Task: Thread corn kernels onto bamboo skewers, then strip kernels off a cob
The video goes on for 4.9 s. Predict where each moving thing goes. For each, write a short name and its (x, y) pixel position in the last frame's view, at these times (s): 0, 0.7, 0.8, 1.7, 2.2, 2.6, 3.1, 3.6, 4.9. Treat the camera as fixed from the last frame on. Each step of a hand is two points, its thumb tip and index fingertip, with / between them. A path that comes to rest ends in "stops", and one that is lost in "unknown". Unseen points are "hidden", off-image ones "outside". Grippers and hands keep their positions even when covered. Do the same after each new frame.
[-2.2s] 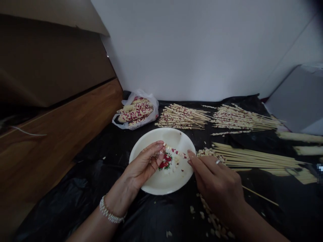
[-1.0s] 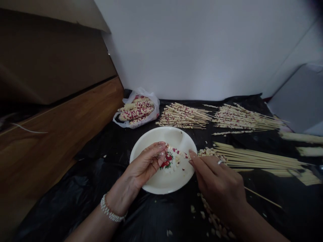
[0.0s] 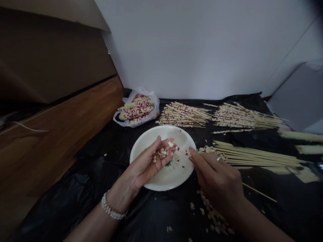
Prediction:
bamboo skewer threaded with corn kernels: (184, 151) (183, 153) (183, 153) (183, 153) (183, 154) (183, 154) (186, 148) (185, 143) (196, 105)
handful of loose corn kernels: (161, 154) (166, 152) (166, 151) (163, 154) (162, 154) (163, 156) (154, 150) (145, 148) (153, 153)
left hand: (165, 142)/(170, 141) (168, 147)/(170, 140) (168, 147)/(170, 140) (167, 146)/(169, 142) (167, 146)/(169, 144) (169, 148)/(170, 145) (158, 140)/(161, 137) (148, 135)/(150, 130) (160, 149)/(164, 137)
right hand: (198, 161)/(190, 150) (197, 161)/(189, 151) (198, 162)/(189, 151) (198, 162)/(189, 150) (198, 162)/(189, 151) (198, 163)/(189, 153) (193, 158)/(197, 137) (211, 151)/(204, 151) (203, 118)/(204, 119)

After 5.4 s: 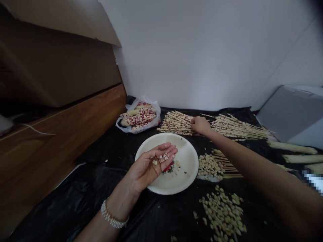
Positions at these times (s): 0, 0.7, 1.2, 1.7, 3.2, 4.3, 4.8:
handful of loose corn kernels: (160, 159) (183, 180) (199, 198) (222, 224) hidden hidden hidden
purple and white corn cob: (138, 111) (138, 111) (138, 111) (138, 111) hidden (177, 128) (190, 121)
left hand: (166, 154)/(169, 146) (191, 167)/(195, 158) unknown

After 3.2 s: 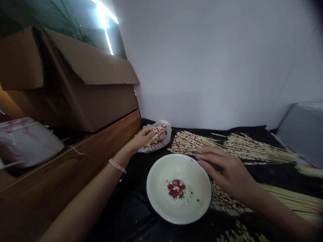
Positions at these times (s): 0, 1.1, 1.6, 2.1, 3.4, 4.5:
purple and white corn cob: hidden (185, 149) (197, 144) (207, 152) (205, 153) (197, 158)
right hand: (203, 163)/(196, 159) (192, 144)/(187, 150) (204, 135)/(195, 131) (208, 132)/(200, 135) (207, 131)/(199, 142) unknown

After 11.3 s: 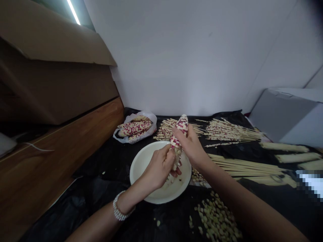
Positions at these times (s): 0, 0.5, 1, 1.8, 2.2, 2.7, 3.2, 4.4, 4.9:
purple and white corn cob: (178, 143) (177, 145) (176, 143) (181, 140) (180, 141) (185, 136) (185, 134) (180, 141) (180, 141)
left hand: (176, 149)/(177, 159) (173, 151)/(178, 157) (175, 155)/(178, 159) (178, 149)/(174, 148) (175, 153)/(175, 154) (182, 165)/(184, 165) (185, 155)/(186, 157) (175, 156)/(176, 153) (175, 153)/(175, 157)
right hand: (175, 130)/(178, 128) (174, 132)/(178, 131) (175, 129)/(177, 130) (180, 126)/(182, 128) (176, 130)/(180, 126) (182, 124)/(185, 121) (183, 121)/(184, 123) (176, 126)/(178, 126) (176, 128)/(178, 126)

